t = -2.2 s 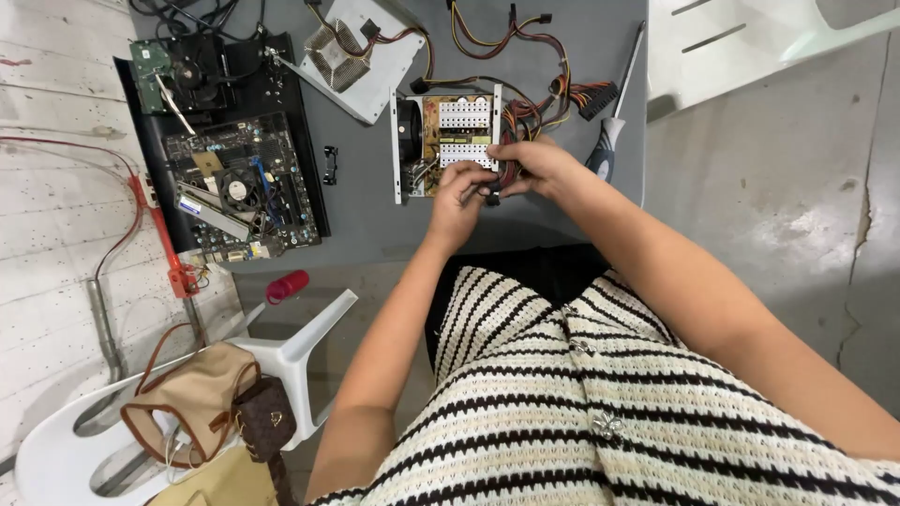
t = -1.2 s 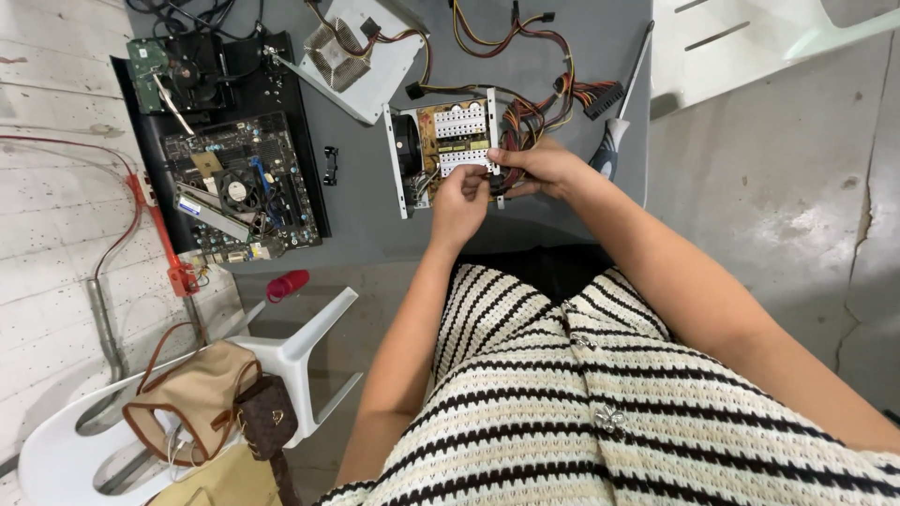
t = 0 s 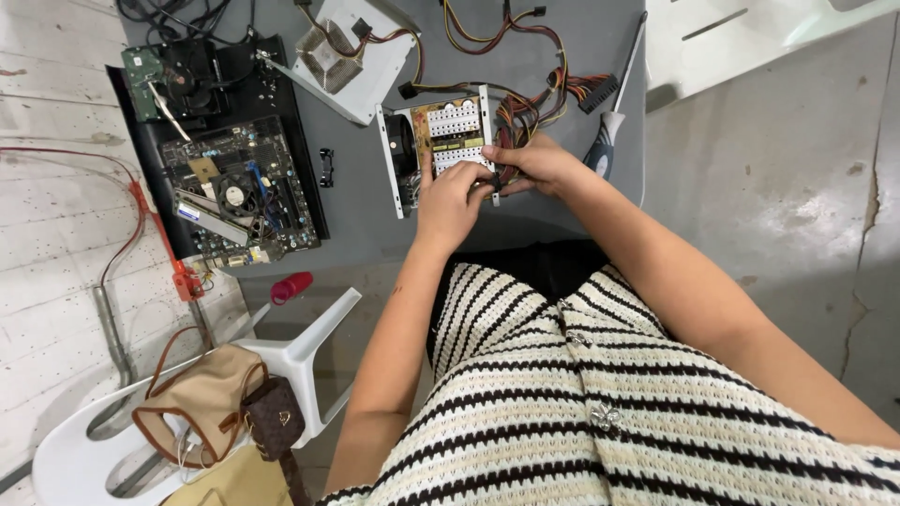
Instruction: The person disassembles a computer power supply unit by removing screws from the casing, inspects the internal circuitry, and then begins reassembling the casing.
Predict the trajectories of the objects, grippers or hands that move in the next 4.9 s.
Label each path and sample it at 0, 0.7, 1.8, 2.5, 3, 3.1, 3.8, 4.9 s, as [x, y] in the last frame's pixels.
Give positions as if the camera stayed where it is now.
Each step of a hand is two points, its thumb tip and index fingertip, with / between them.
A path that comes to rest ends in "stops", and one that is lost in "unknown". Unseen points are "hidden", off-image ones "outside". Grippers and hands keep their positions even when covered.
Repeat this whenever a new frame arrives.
left hand: [493, 187]/[488, 178] [493, 189]/[490, 178] [489, 189]/[489, 180] [494, 187]/[492, 180] [491, 197]/[479, 177] [487, 196]/[481, 178] [488, 189]/[483, 174] [510, 177]/[500, 163]
right hand: [478, 149]/[491, 152] [477, 149]/[491, 154] [481, 153]/[494, 152] [479, 149]/[493, 151] [498, 182]/[507, 181] [499, 185]/[507, 185] [498, 183]/[504, 182] [516, 195]/[516, 181]

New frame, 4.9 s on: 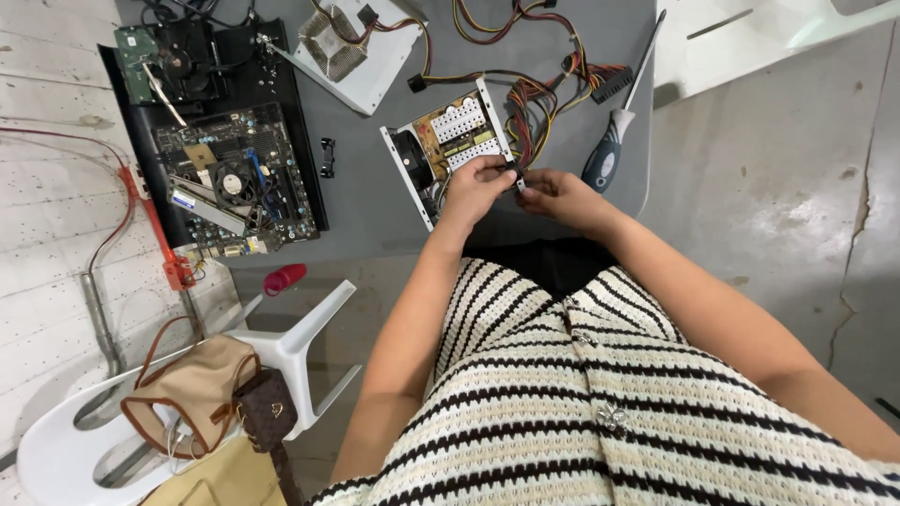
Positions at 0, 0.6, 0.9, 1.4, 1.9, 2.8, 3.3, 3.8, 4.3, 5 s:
square aluminium heatsink: [333, 44] [333, 44] [333, 44] [342, 30] [315, 10] [227, 131] [219, 142] [209, 145] stops
multicoloured power cable bundle: [541, 98] [540, 71] [528, 57] [539, 52] [539, 52] [539, 52] [539, 52] [525, 51] [524, 53] [523, 30]
left hand: [514, 173]/[504, 159] [495, 187]/[483, 157] [374, 164]/[364, 143] [343, 67]/outside [313, 49]/outside [219, 155]/[163, 99] [224, 177]/[163, 115] [301, 123]/[298, 117] [310, 133]/[302, 127] [482, 25]/[483, 20]
right hand: [521, 192]/[520, 177] [535, 162]/[539, 153] [534, 145]/[542, 138] [506, 183]/[538, 161] [490, 200]/[534, 166] stops

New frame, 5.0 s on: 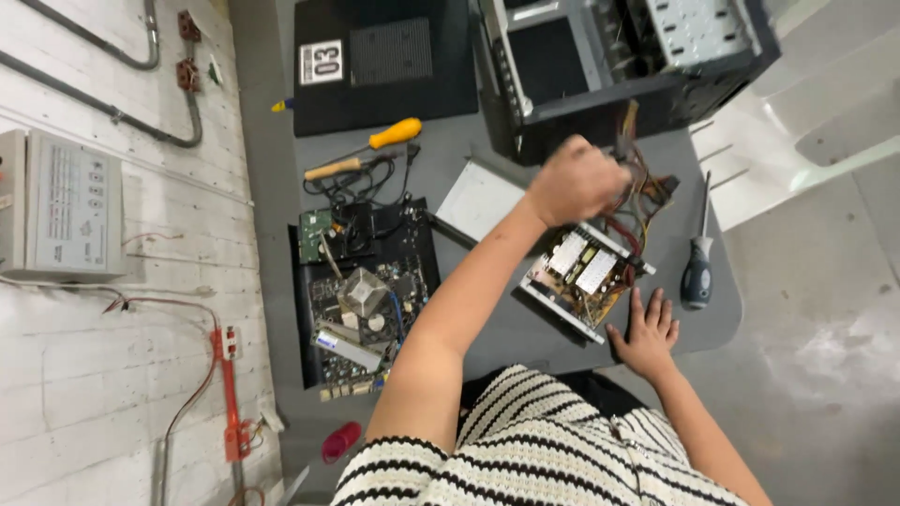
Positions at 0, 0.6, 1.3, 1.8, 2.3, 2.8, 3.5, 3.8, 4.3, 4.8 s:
power supply unit: [582, 277] [582, 277] [582, 277] [599, 309] [600, 310] [597, 309] [605, 309] [608, 311] [599, 310] [591, 312]
grey metal power supply cover: [480, 201] [480, 201] [480, 201] [480, 201] [480, 201] [480, 201] [480, 201] [480, 201] [480, 201] [485, 221]
multicoloured power cable bundle: [640, 186] [611, 195] stops
left hand: [619, 184]/[622, 180] [521, 260]/[519, 234] [508, 289]/[520, 256] [578, 371]/[576, 334] [574, 300]/[556, 290] [576, 312]/[559, 289] [586, 305]/[578, 263] [608, 289]/[614, 246] [490, 280]/[482, 242] [475, 251]/[471, 253]
right hand: [606, 327]/[636, 288] [604, 327]/[634, 289] [634, 314]/[642, 295] [633, 316]/[650, 295] [656, 318]/[652, 305] [640, 304]/[648, 276] [637, 313]/[639, 274] [640, 308]/[638, 273] [636, 311]/[639, 272] [661, 303]/[637, 276]

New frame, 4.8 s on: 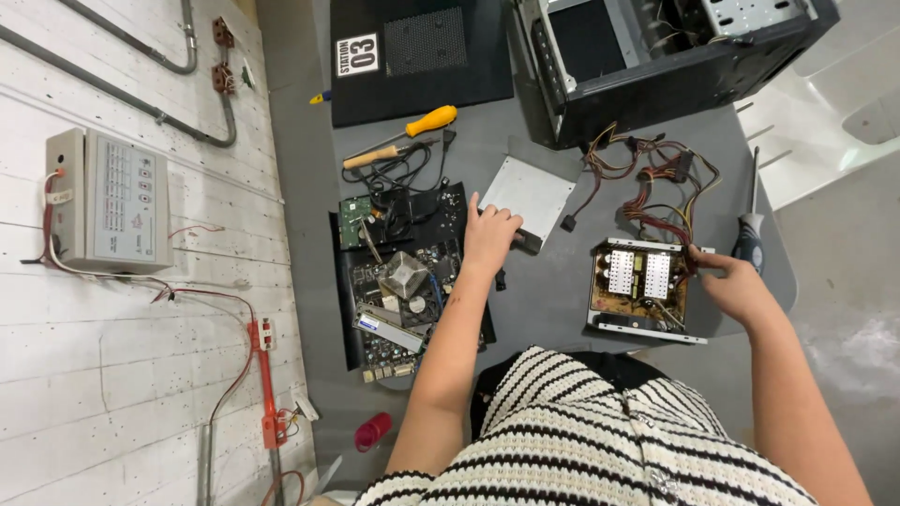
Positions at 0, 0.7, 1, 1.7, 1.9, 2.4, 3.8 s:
power supply unit: [640, 288] [649, 264] stops
grey metal power supply cover: [526, 201] [553, 234] [647, 278] [713, 339] [704, 322] [665, 283] [650, 279]
left hand: [517, 231]/[513, 233] [479, 229]/[492, 213] [546, 246]/[575, 255] [639, 328]/[630, 282] [630, 314]/[620, 275] [610, 269]/[590, 267] [610, 259]/[589, 267]
right hand: [715, 277]/[688, 252] [703, 252]/[719, 204] [696, 288]/[699, 226] [824, 374]/[760, 304] [790, 336]/[748, 287] [725, 280]/[703, 269] [705, 276]/[694, 267]

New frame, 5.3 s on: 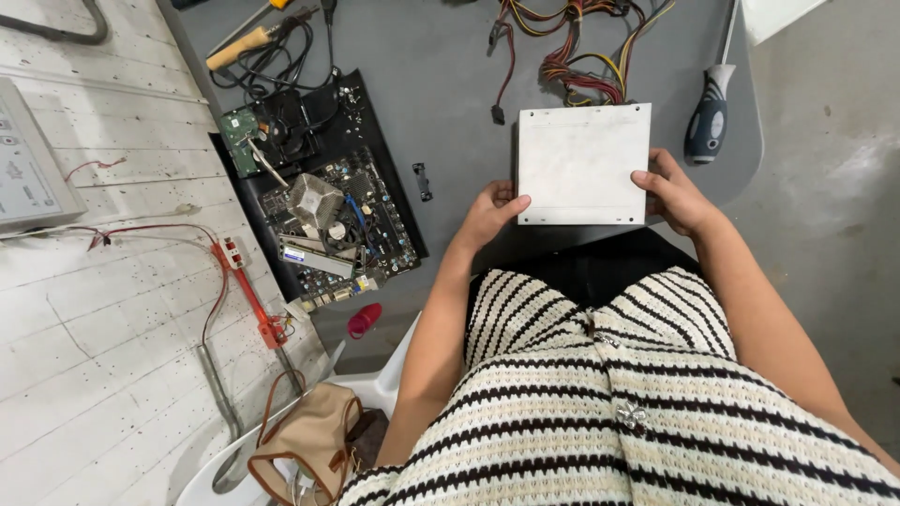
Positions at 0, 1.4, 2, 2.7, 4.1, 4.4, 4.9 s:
grey metal power supply cover: [584, 164] [576, 167] [580, 167] [577, 168] [587, 180] [582, 154] [592, 130]
left hand: [528, 196]/[513, 185] [505, 133]/[480, 100] [519, 103]/[536, 107] [513, 110]/[521, 107] [535, 167]/[522, 143] [522, 136]/[511, 140] [529, 107]/[499, 118]
right hand: [633, 172]/[633, 157] [645, 151]/[712, 87] [583, 158]/[618, 96] [593, 151]/[636, 96] [642, 190]/[646, 170] [648, 155]/[624, 167] [670, 126]/[615, 152]

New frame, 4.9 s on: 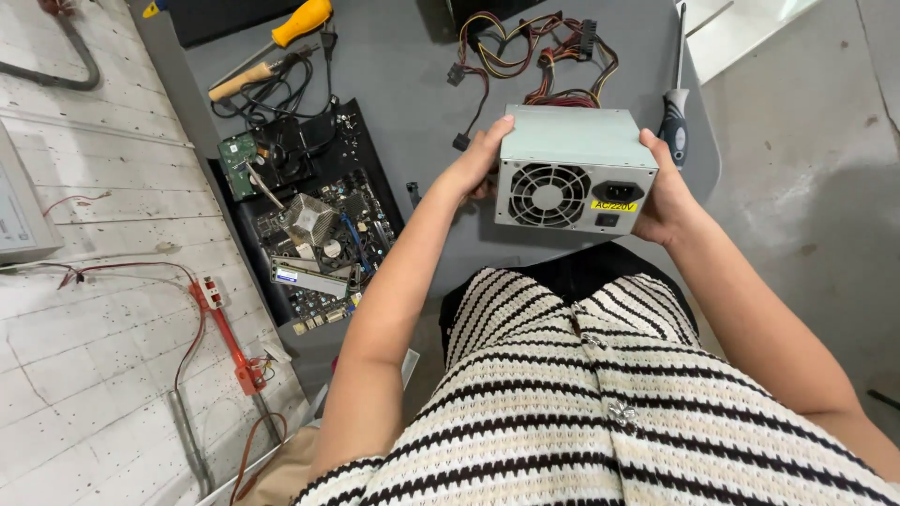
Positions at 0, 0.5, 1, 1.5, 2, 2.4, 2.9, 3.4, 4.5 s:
power supply unit: [572, 171] [561, 193] [553, 199] [546, 173] [554, 195] [546, 184] [549, 177] stops
grey metal power supply cover: [575, 136] [561, 187] [553, 198] [547, 171] [554, 199] [548, 183] [552, 176] stops
multicoloured power cable bundle: [546, 59] [546, 59] [546, 59] [546, 59] [541, 46] [507, 62] stops
left hand: [520, 114]/[489, 135] [510, 174]/[497, 156] [505, 191]/[492, 159] [501, 173]/[482, 146] [532, 107]/[534, 81] [492, 131]/[475, 95] [355, 204]/[353, 195] [347, 158]/[347, 154] [363, 146]/[360, 144]
right hand: [643, 128]/[596, 160] [619, 185]/[612, 174] [597, 196]/[601, 173] [578, 154]/[592, 134] [577, 187]/[594, 144] [563, 163]/[586, 153] [572, 163]/[626, 118] [551, 177]/[549, 147] [549, 169]/[547, 140]

